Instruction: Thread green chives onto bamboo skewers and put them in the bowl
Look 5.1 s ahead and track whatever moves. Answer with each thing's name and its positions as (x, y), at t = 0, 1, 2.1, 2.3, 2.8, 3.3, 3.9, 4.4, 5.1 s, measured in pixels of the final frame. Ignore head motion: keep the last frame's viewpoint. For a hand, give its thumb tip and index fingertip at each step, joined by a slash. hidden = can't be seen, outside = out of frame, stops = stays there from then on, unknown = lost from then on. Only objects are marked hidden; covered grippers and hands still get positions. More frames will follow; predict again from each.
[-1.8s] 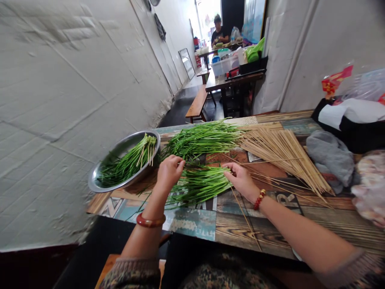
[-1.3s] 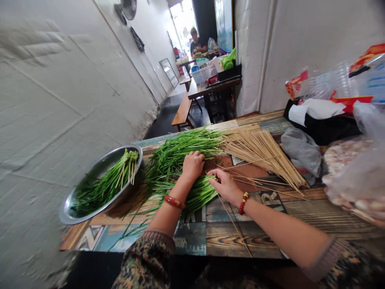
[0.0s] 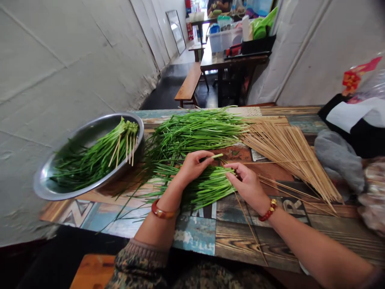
bunch of green chives on a bamboo skewer: (209, 185) (209, 188) (210, 188) (210, 189) (210, 189) (211, 190) (209, 188) (193, 173) (170, 164)
single green chive stalk: (214, 157) (219, 162) (220, 162) (220, 163) (221, 165) (224, 168) hidden hidden hidden
left hand: (215, 160)/(217, 160) (218, 162)/(222, 164) (220, 163)/(220, 164) (220, 162)/(221, 166) (221, 164)/(222, 169) (223, 167)/(223, 171) (221, 169)/(223, 173) (199, 144)/(200, 146) (95, 129)/(128, 82)
right hand: (227, 174)/(224, 169) (228, 174)/(226, 168) (228, 175)/(227, 169) (228, 174)/(229, 165) (229, 175)/(229, 159) (228, 173)/(231, 165) (233, 163)/(228, 162) (238, 114)/(232, 126) (219, 92)/(213, 107)

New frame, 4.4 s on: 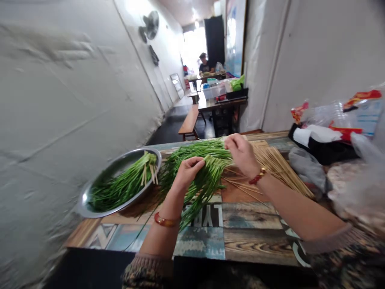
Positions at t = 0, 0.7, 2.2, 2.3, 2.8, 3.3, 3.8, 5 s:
bunch of green chives on a bamboo skewer: (205, 181) (195, 169) (197, 179) (197, 180) (198, 182) (200, 182) (196, 161) (204, 189)
left hand: (207, 162)/(207, 164) (174, 153)/(179, 136) (179, 155)/(194, 149) (180, 156)/(195, 150) (185, 160)/(198, 153) (198, 168)/(204, 161) (186, 170)/(189, 158) (188, 196)/(197, 180)
right hand: (227, 143)/(225, 149) (214, 137)/(213, 142) (213, 153)/(218, 161) (213, 153)/(218, 161) (213, 152)/(218, 160) (208, 155)/(205, 148) (204, 135)/(205, 134) (221, 179)/(220, 176)

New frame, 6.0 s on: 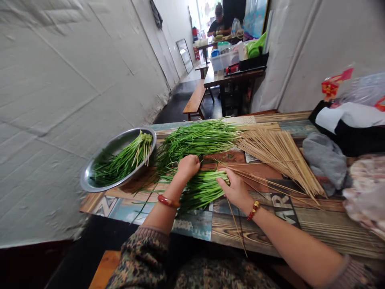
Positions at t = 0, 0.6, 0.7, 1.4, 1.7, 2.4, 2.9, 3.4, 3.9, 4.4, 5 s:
single green chive stalk: (199, 162) (211, 155) (212, 156) (213, 161) stops
left hand: (198, 163)/(198, 165) (214, 156)/(211, 158) (213, 156)/(212, 158) (214, 163)/(213, 165) stops
right hand: (219, 178)/(217, 173) (220, 176)/(217, 170) (220, 175)/(216, 170) (220, 176)/(217, 166) stops

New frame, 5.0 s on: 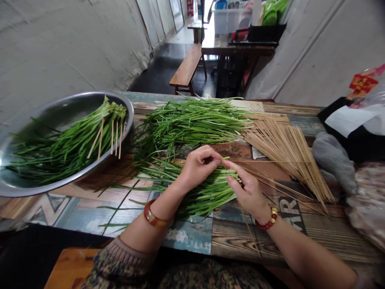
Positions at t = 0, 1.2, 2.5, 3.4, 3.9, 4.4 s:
bunch of green chives on a bamboo skewer: (208, 192) (207, 191) (207, 193) (207, 194) (206, 186) (185, 185)
single green chive stalk: (222, 159) (219, 159) (224, 167) hidden hidden hidden
left hand: (221, 160)/(223, 163) (218, 154)/(223, 161) (225, 170)/(225, 173) (227, 170)/(222, 173) (222, 164)/(217, 169) (197, 139)/(205, 139)
right hand: (229, 177)/(222, 161) (229, 177)/(228, 156) (228, 176)/(231, 156) (226, 178)/(230, 156) (241, 166)/(229, 155) (231, 178)/(221, 174)

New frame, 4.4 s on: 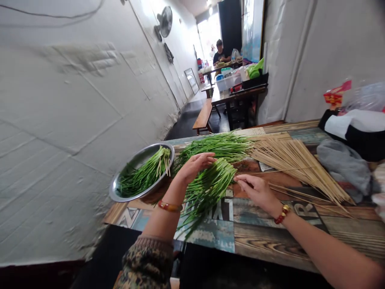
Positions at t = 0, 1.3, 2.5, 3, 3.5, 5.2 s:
bunch of green chives on a bamboo skewer: (209, 186) (181, 183) (184, 176) (180, 191) (185, 198) (150, 173)
left hand: (211, 155)/(217, 157) (164, 152)/(178, 153) (179, 176)/(186, 168) (166, 169)/(182, 164) (170, 177)/(183, 181) (143, 181)/(137, 166)
right hand: (239, 181)/(234, 181) (194, 146)/(195, 149) (199, 142)/(203, 148) (197, 162)/(198, 168) (200, 173)/(201, 176) unknown

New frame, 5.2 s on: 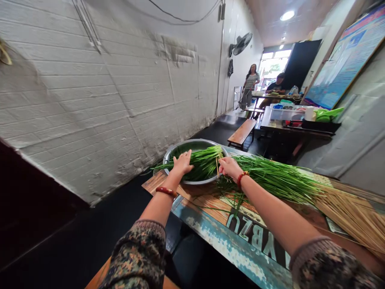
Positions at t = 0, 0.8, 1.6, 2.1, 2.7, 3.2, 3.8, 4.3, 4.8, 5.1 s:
bunch of green chives on a bamboo skewer: (202, 161) (198, 154) stops
thin bamboo skewer: hidden (282, 223) (282, 223) (295, 226) (301, 225) (290, 220) (291, 216) (296, 214) (274, 227) (272, 230)
left hand: (192, 165)/(192, 149) (221, 212)/(221, 211) (268, 197)/(266, 198) (301, 206)/(302, 209) (285, 190)/(286, 190) (289, 171)/(288, 167) (280, 180)/(278, 169) (276, 199)/(279, 182) (268, 199)/(268, 193) (264, 201)/(265, 197)

